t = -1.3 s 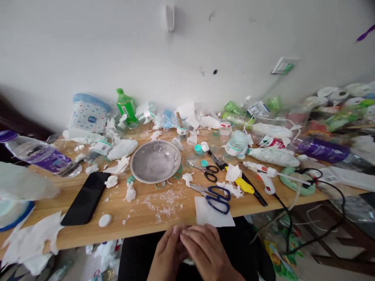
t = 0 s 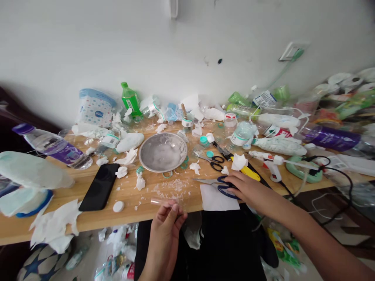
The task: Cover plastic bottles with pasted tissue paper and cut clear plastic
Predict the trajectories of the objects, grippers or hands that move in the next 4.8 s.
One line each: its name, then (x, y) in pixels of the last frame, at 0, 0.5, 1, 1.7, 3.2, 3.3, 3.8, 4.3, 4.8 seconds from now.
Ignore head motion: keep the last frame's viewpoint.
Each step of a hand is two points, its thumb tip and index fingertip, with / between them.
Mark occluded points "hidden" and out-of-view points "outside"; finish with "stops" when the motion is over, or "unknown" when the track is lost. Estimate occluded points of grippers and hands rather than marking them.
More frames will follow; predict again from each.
large blue-handled scissors: (218, 185) (219, 187) (211, 221) (209, 223) (214, 226) (214, 227) (214, 228) (215, 231) (215, 231)
clear plastic strip: (166, 203) (169, 197) (168, 195) (175, 202) (183, 203) stops
left hand: (178, 205)/(174, 205) (182, 200)/(178, 199) (182, 199)/(178, 200) (193, 205)/(189, 204) (198, 205)/(198, 212) (197, 205)/(197, 212) (197, 206)/(198, 215) (201, 208)/(197, 216) (201, 212)/(200, 222)
right hand: (226, 188)/(221, 183) (229, 197)/(221, 187) (208, 250)/(209, 222) (218, 245)/(210, 225) (221, 247)/(218, 239) (220, 245)/(219, 240) (224, 246)/(219, 239) (224, 250)/(220, 244) (224, 249)/(220, 244)

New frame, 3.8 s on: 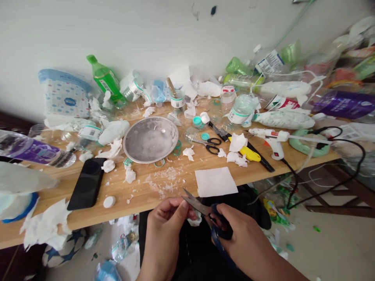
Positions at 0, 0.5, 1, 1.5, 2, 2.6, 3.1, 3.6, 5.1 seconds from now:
large blue-handled scissors: (209, 216) (210, 219) (210, 220) (213, 221) (215, 221) (212, 222) (215, 225) (220, 228) (221, 224)
clear plastic strip: (172, 196) (170, 196) (172, 197) (176, 201) (179, 200) (178, 201) (178, 203) (186, 209) (192, 210)
left hand: (188, 200)/(190, 209) (192, 202)/(189, 209) (193, 205)/(193, 216) (196, 209)/(196, 220) (195, 204)/(197, 207) (192, 205)/(192, 212) (196, 210)/(194, 219) (196, 220)/(197, 225) (197, 210)/(201, 221)
right hand: (220, 231)/(215, 225) (220, 235)/(216, 230) (220, 234)/(216, 230) (222, 233)/(218, 229) (227, 235)/(222, 230) (223, 239)/(219, 234) (228, 241)/(223, 236) (233, 241)/(227, 236) (234, 237)/(228, 231)

